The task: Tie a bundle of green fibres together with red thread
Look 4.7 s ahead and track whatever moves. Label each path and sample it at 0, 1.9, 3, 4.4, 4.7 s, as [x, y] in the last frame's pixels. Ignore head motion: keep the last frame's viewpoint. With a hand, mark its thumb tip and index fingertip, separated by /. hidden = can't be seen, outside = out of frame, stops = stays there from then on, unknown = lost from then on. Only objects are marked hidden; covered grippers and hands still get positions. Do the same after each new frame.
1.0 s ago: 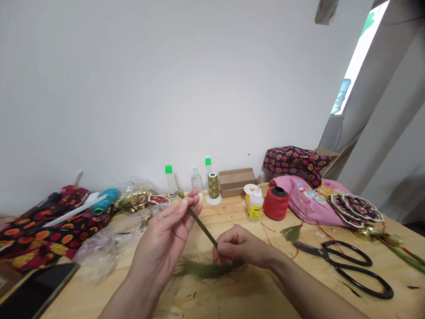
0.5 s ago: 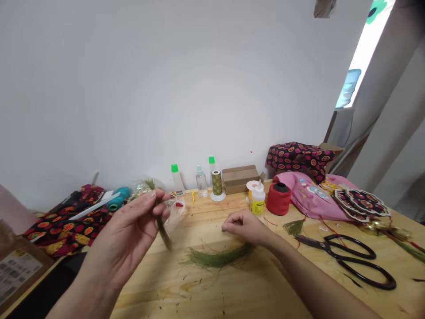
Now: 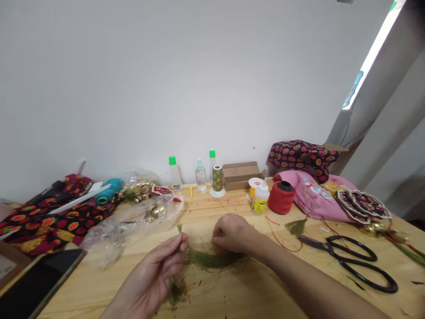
small bundle of green fibres: [178, 261] [176, 262] [213, 245] [215, 248] [216, 248]
left hand: [182, 242]/[185, 239] [176, 244]/[180, 237] [217, 228]/[223, 230] [220, 234]/[226, 235] [221, 235]/[227, 236]
right hand: [219, 239]/[216, 242] [205, 239]/[202, 233] [226, 217]/[222, 221] [224, 220]/[224, 225] [224, 223]/[219, 226]

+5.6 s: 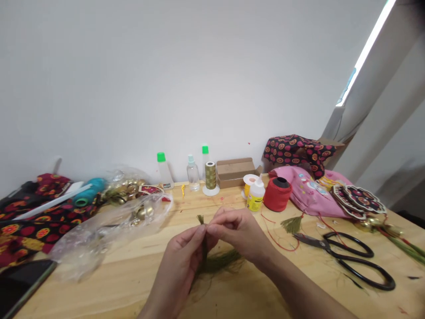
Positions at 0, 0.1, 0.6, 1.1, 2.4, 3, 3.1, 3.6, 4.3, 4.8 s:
small bundle of green fibres: [204, 248] [207, 249] [210, 253] [201, 249] [148, 283] [201, 245] [202, 244] [203, 247] [207, 253] [210, 250]
left hand: [205, 226]/[216, 223] [209, 227]/[221, 223] [213, 233]/[219, 245] [206, 225]/[211, 223] [152, 228]/[155, 225] [202, 226]/[208, 222] [202, 227]/[208, 222] [203, 228]/[208, 225] [214, 236]/[218, 251] [219, 243]/[221, 264]
right hand: [210, 227]/[207, 234] [210, 224]/[207, 230] [210, 222]/[208, 230] [214, 216]/[201, 218] [208, 271]/[208, 276] [208, 228]/[209, 236] [208, 231]/[208, 239] [209, 237]/[208, 243] [214, 237]/[218, 255] [219, 220]/[221, 234]

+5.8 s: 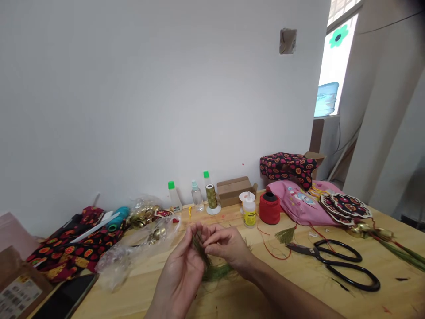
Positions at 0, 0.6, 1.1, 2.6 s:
small bundle of green fibres: [201, 250] [205, 242] [196, 271] [177, 290]
left hand: [191, 233]/[194, 224] [203, 243]/[203, 256] [208, 248]/[206, 265] [180, 251]/[180, 253]
right hand: [205, 253]/[204, 246] [214, 230]/[202, 230] [204, 246]/[198, 253] [205, 272]/[191, 297]

